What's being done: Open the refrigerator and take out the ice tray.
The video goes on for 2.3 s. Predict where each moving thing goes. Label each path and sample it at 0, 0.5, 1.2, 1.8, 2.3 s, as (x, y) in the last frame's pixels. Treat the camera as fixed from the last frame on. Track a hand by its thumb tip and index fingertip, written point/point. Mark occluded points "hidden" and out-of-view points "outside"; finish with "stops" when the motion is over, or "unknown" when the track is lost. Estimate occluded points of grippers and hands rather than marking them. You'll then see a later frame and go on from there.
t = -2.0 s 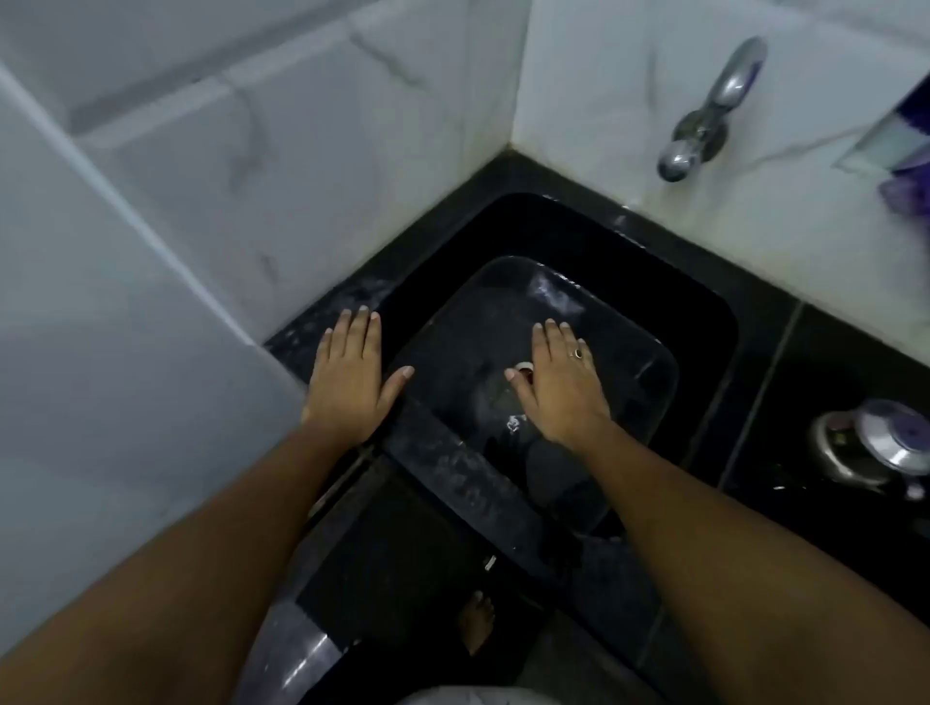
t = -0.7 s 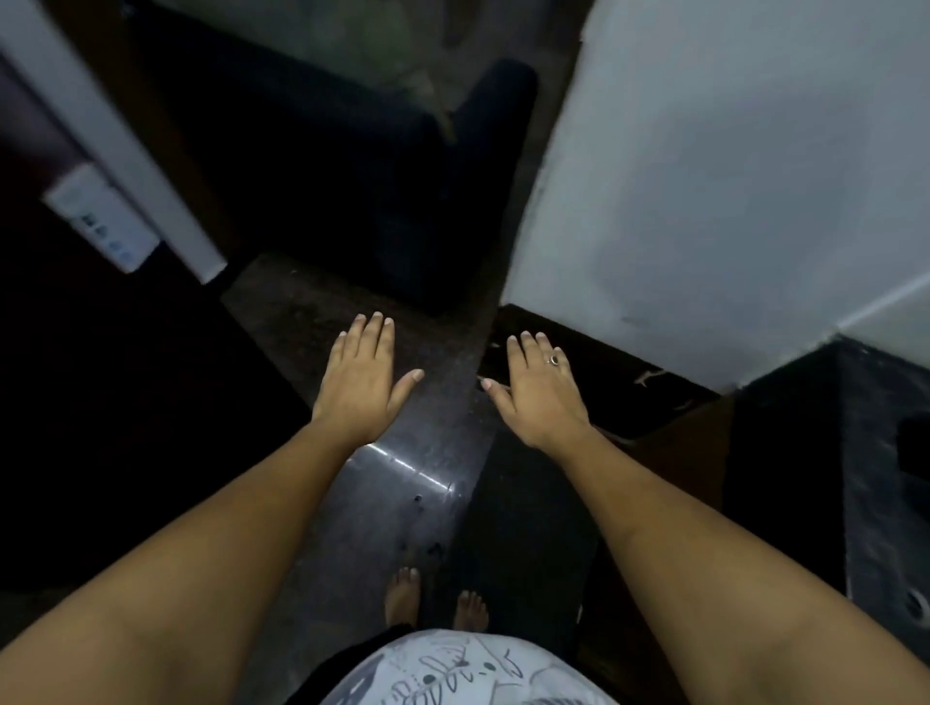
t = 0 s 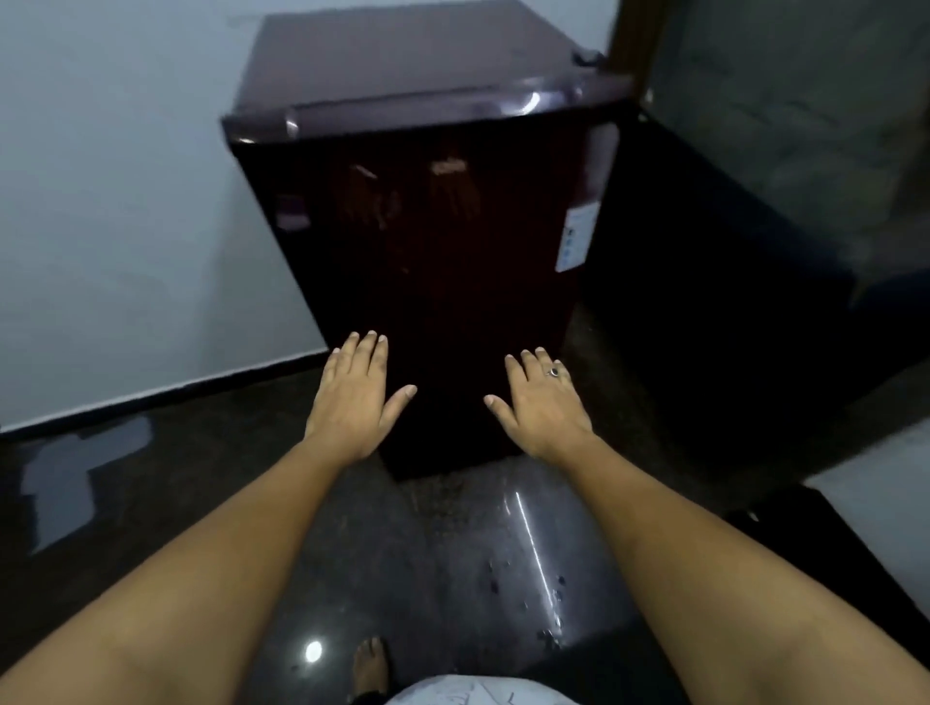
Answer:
maroon refrigerator door: (443, 269) (443, 269) (464, 277) (466, 305) (499, 379)
left hand: (408, 383)/(377, 338) (229, 223)/(194, 170) (233, 166)/(203, 97) (264, 240)/(224, 167) (421, 376)/(380, 270)
right hand: (491, 391)/(514, 352) (297, 253)/(332, 222) (284, 198)/(283, 240) (322, 268)/(317, 316) (515, 364)/(485, 407)

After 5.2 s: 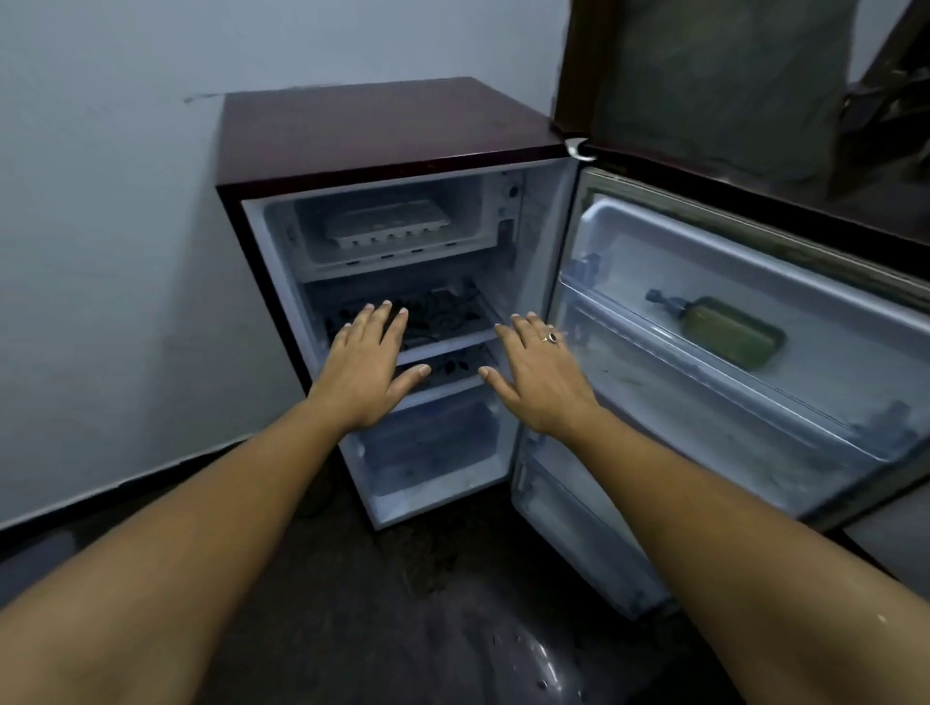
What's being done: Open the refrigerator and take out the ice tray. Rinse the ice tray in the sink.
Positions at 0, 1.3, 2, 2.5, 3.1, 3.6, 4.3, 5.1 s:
white ice tray: (387, 224) (390, 221) (403, 237) (418, 270) (423, 349) (443, 428) (687, 575) outside
left hand: (425, 362)/(399, 307) (379, 246)/(343, 226) (335, 245)/(343, 238) (350, 292)/(358, 281) (338, 374)/(346, 355) (345, 415)/(360, 401) (601, 504)/(613, 505) outside
right hand: (484, 365)/(502, 323) (436, 220)/(444, 214) (464, 236)/(462, 235) (486, 271)/(480, 265) (497, 328)/(486, 342) (543, 407)/(532, 423) (865, 648)/(827, 657) outside

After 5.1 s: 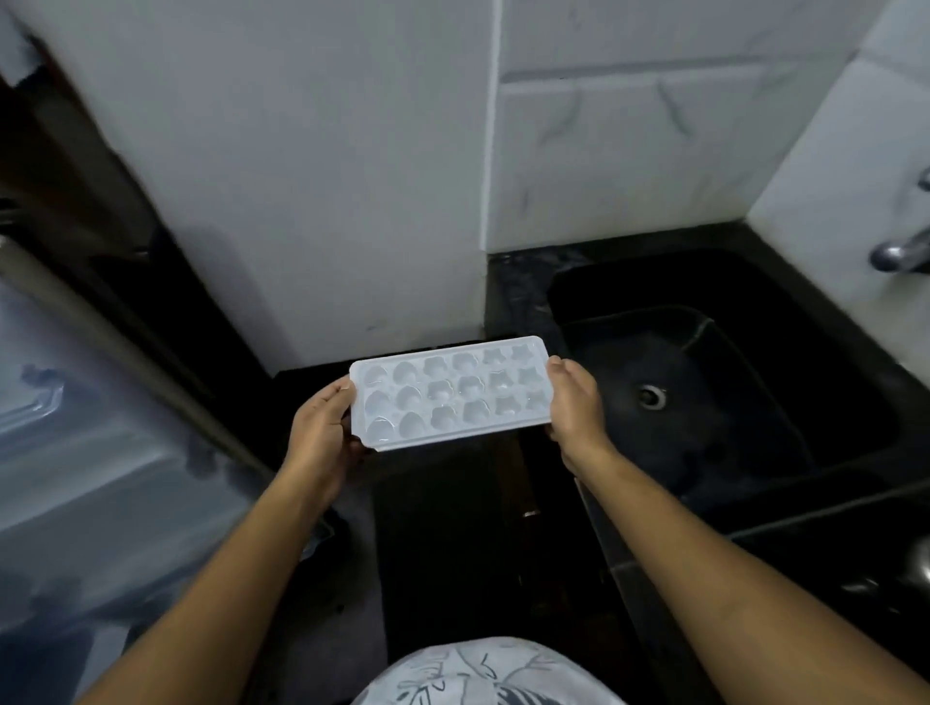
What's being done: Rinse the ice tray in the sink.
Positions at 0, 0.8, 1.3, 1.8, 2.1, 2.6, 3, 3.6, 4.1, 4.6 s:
white ice tray: (452, 392) (692, 329) (719, 320) (743, 299) (761, 288) (745, 303) (733, 313) (740, 298) (736, 307) (728, 294)
left hand: (363, 387)/(388, 383) (628, 275)/(648, 281) (675, 270)/(688, 269) (692, 253)/(696, 259) (710, 241)/(711, 245) (705, 246)/(714, 254) (714, 247)/(724, 270) (713, 234)/(728, 264) (709, 241)/(722, 270) (701, 238)/(717, 267)
right hand: (559, 360)/(549, 390) (790, 370)/(774, 366) (781, 390)/(788, 362) (813, 352)/(786, 361) (851, 335)/(814, 362) (806, 370)/(803, 361) (810, 363)/(802, 354) (921, 247)/(892, 265) (917, 241)/(907, 265) (801, 342)/(788, 340)

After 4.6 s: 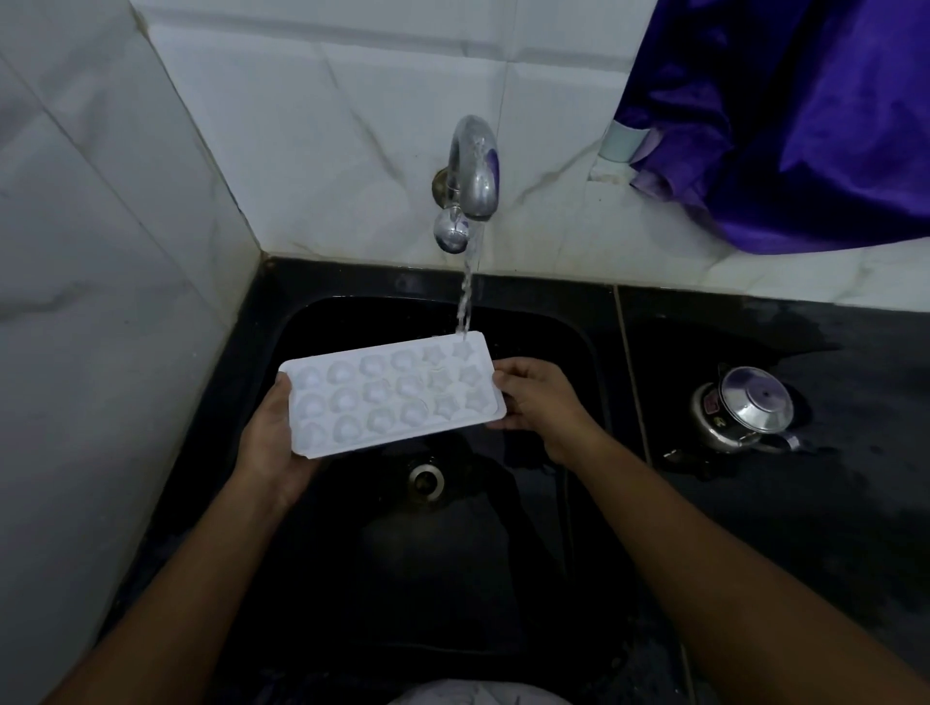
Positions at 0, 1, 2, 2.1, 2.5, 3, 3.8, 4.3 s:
white ice tray: (392, 394) (458, 378) (521, 343) (506, 341) (444, 350) (371, 347) (495, 324) (514, 342)
left hand: (287, 370)/(339, 369) (351, 345)/(405, 348) (413, 303)/(454, 312) (400, 303)/(442, 311) (336, 316)/(380, 321) (255, 323)/(309, 320) (393, 294)/(435, 299) (411, 306)/(446, 315)
right hand: (497, 376)/(483, 378) (565, 380)/(550, 377) (620, 357)/(606, 351) (607, 352)/(593, 348) (545, 352)/(532, 348) (475, 337)/(463, 338) (597, 331)/(584, 328) (618, 351)/(605, 348)

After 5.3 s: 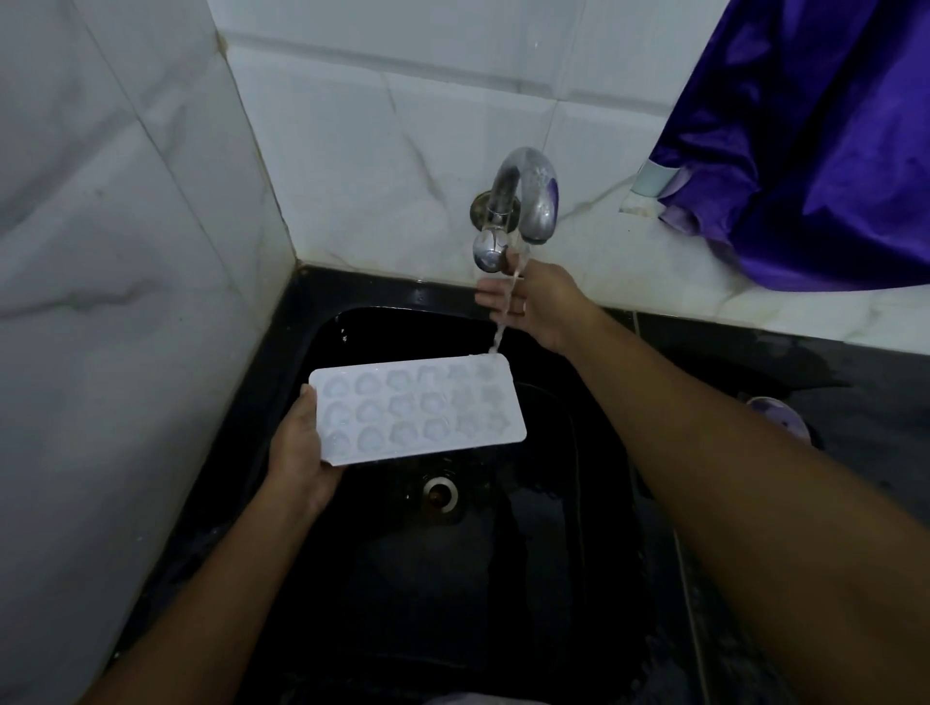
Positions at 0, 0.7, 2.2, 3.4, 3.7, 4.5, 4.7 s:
white ice tray: (417, 408) (425, 435) (433, 456) (427, 451) (429, 437) (424, 427) (419, 428)
left hand: (311, 384)/(355, 386) (309, 413)/(356, 411) (311, 431)/(359, 430) (303, 436)/(354, 433) (306, 413)/(355, 412) (308, 404)/(355, 402) (304, 405)/(352, 402)
right hand: (505, 257)/(487, 271) (497, 415)/(503, 390) (486, 431)/(505, 427) (478, 430)/(496, 421) (484, 402)/(497, 412) (465, 406)/(492, 391) (476, 398)/(493, 396)

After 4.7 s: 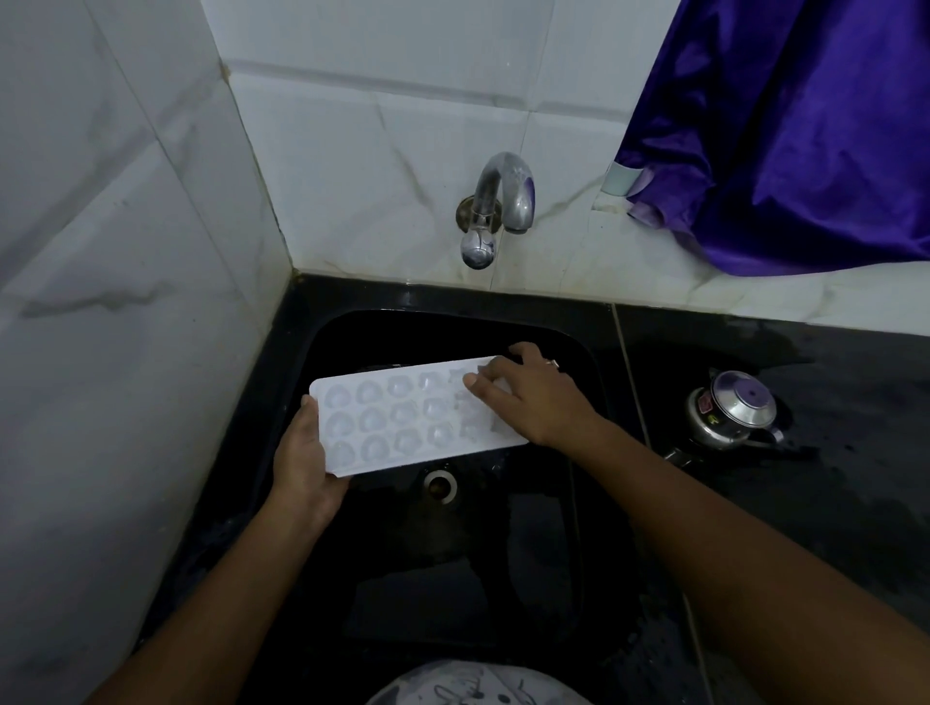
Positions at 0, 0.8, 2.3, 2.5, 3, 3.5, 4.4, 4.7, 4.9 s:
white ice tray: (418, 416) (423, 421) (429, 425) (431, 427) (436, 430) (434, 430) (437, 431) (441, 434) (449, 434)
left hand: (310, 398)/(355, 394) (318, 401)/(360, 399) (324, 404)/(368, 405) (325, 406)/(367, 405) (329, 408)/(373, 409) (327, 408)/(369, 408) (333, 407)/(376, 409) (334, 407)/(376, 410) (344, 409)/(387, 412)
right hand: (470, 381)/(486, 381) (462, 401)/(472, 381) (451, 405)/(464, 392) (453, 405)/(467, 395) (457, 409)/(473, 400) (460, 414)/(473, 398) (460, 414)/(475, 403) (462, 404)/(474, 411) (457, 402)/(487, 404)

